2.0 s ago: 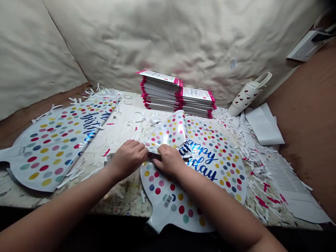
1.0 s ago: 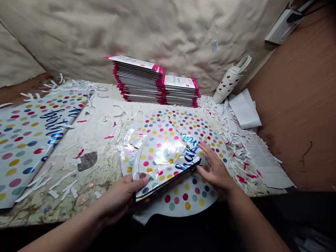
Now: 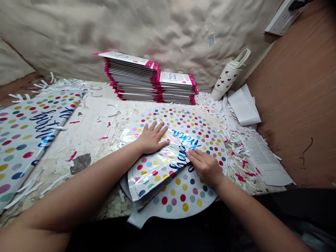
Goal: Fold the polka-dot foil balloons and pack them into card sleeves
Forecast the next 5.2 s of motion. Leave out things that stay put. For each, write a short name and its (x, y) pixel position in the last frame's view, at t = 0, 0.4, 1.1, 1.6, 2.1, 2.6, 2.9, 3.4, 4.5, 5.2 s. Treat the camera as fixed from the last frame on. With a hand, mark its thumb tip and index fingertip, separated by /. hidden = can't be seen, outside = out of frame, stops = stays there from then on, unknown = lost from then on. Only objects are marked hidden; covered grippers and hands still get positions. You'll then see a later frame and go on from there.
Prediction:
polka-dot foil birthday balloon: (156, 160) (155, 162) (176, 140) (168, 146) (154, 156) (152, 157) (152, 156) (155, 173) (154, 157) (173, 183)
left hand: (169, 141)/(168, 126) (169, 141)/(174, 132) (185, 160)/(186, 146) (191, 181)/(196, 157) (143, 203)/(154, 188) (146, 209)/(153, 197) (152, 201)/(154, 203) (180, 162)/(186, 149) (160, 194)/(159, 166) (159, 188)/(174, 177)
right hand: (193, 159)/(185, 153) (190, 173)/(178, 158) (211, 125)/(210, 130) (216, 121)/(216, 122) (164, 181)/(153, 175) (166, 198)/(152, 186) (179, 177)/(168, 167) (185, 185)/(176, 181) (170, 172)/(175, 146) (190, 179)/(191, 159)

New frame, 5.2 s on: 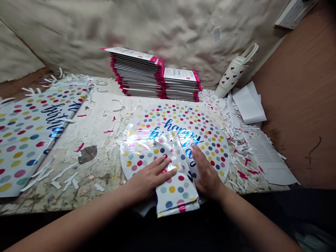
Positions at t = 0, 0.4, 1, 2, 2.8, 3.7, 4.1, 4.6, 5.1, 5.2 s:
polka-dot foil birthday balloon: (175, 176) (174, 160) (168, 149) (166, 149) (159, 176) (205, 148) (200, 152) (193, 153) stops
white and pink card sleeve: (269, 158) (269, 158) (269, 158) (268, 153) (247, 112) (161, 173) (160, 180) (159, 179) (163, 171) (168, 166)
left hand: (161, 180)/(176, 171) (159, 172)/(161, 175) (156, 147)/(154, 150) (160, 153)/(158, 143) (145, 162)/(148, 146) (155, 177)/(155, 177) (181, 160)/(183, 159) (182, 164)/(182, 161) (177, 155)/(177, 154) (176, 150)/(178, 146)
right hand: (192, 173)/(193, 153) (186, 167)/(182, 169) (167, 153)/(170, 137) (268, 163)/(264, 164) (254, 149)/(247, 133) (209, 149)/(209, 145) (205, 154)/(205, 152) (192, 145)/(192, 146) (189, 153)/(189, 144) (190, 155)/(189, 143)

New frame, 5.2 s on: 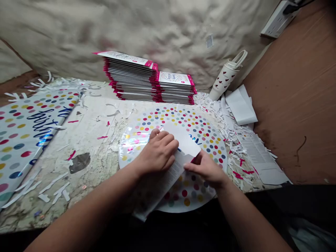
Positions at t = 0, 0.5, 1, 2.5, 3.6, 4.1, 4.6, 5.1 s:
polka-dot foil birthday balloon: (191, 159) (174, 154) hidden hidden hidden hidden hidden hidden
white and pink card sleeve: (165, 172) (176, 142) (176, 166) (184, 155) (162, 151) (161, 151) (161, 151) (171, 140)
left hand: (173, 154)/(175, 150) (171, 176)/(170, 147) (165, 162)/(166, 158) (165, 172)/(162, 161) (151, 174)/(149, 172) (152, 167)/(155, 169) (152, 166)/(155, 170) (156, 167)/(158, 156)
right hand: (187, 159)/(185, 146) (189, 163)/(193, 151) (194, 141)/(190, 139) (184, 170)/(174, 154) (175, 180)/(159, 171) (169, 181)/(161, 174) (166, 183)/(162, 171) (192, 169)/(194, 152)

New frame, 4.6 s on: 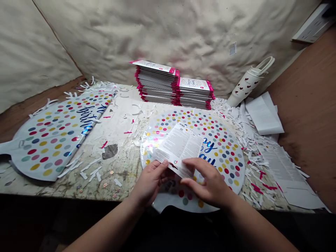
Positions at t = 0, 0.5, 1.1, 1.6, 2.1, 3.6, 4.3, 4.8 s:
polka-dot foil birthday balloon: (202, 154) (202, 154) (202, 154) (202, 154) (194, 153) (189, 123) (191, 130) (186, 131)
white and pink card sleeve: (178, 149) (189, 140) (221, 87) (195, 83) stops
left hand: (171, 161)/(173, 166) (175, 162)/(177, 153) (206, 96)/(215, 89) (201, 130)/(202, 130) (183, 194)/(182, 200) (155, 125)/(152, 121) (163, 156)/(157, 137) (196, 165)/(186, 142)
right hand: (183, 178)/(181, 167) (209, 169)/(213, 153) (289, 140)/(278, 131) (220, 199)/(209, 187) (217, 205)/(219, 207) (225, 126)/(228, 131) (221, 150)/(231, 141) (228, 125)/(236, 119)

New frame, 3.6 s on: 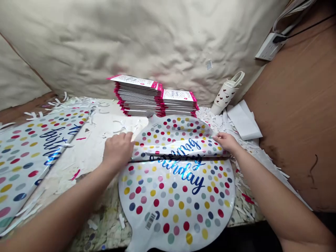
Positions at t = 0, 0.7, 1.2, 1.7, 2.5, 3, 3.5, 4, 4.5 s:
polka-dot foil birthday balloon: (176, 139) (176, 145) (172, 146) (159, 142) (235, 109) (165, 176) (162, 175) (156, 181) (164, 171)
left hand: (139, 144)/(137, 139) (150, 179)/(142, 156) (187, 185)/(175, 158) (155, 187)/(157, 185) (145, 185)/(143, 161) (120, 148)/(121, 150) (151, 136)/(147, 130) (171, 165)/(177, 159) (172, 171)/(174, 152)
right hand: (212, 137)/(215, 141) (211, 163)/(219, 151) (213, 140)/(220, 131) (148, 170)/(140, 157) (237, 113)/(231, 116) (186, 201)/(172, 195) (184, 200)/(173, 194) (185, 195)/(173, 193) (192, 186)/(185, 189)

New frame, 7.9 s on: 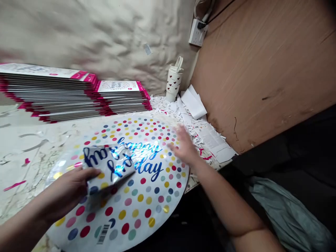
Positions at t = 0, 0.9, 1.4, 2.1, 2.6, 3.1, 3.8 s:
polka-dot foil birthday balloon: hidden (102, 186) (95, 235) (165, 153) (157, 162) (151, 166) hidden
white and pink card sleeve: (215, 142) (210, 136) (122, 165) (116, 196) (112, 209) (112, 208) (109, 175)
right hand: (169, 148)/(174, 131) (207, 145)/(210, 144) (152, 181)/(142, 174) (167, 153)/(169, 151) (157, 163)/(159, 161) (141, 156)/(146, 155) (137, 164)/(136, 159)

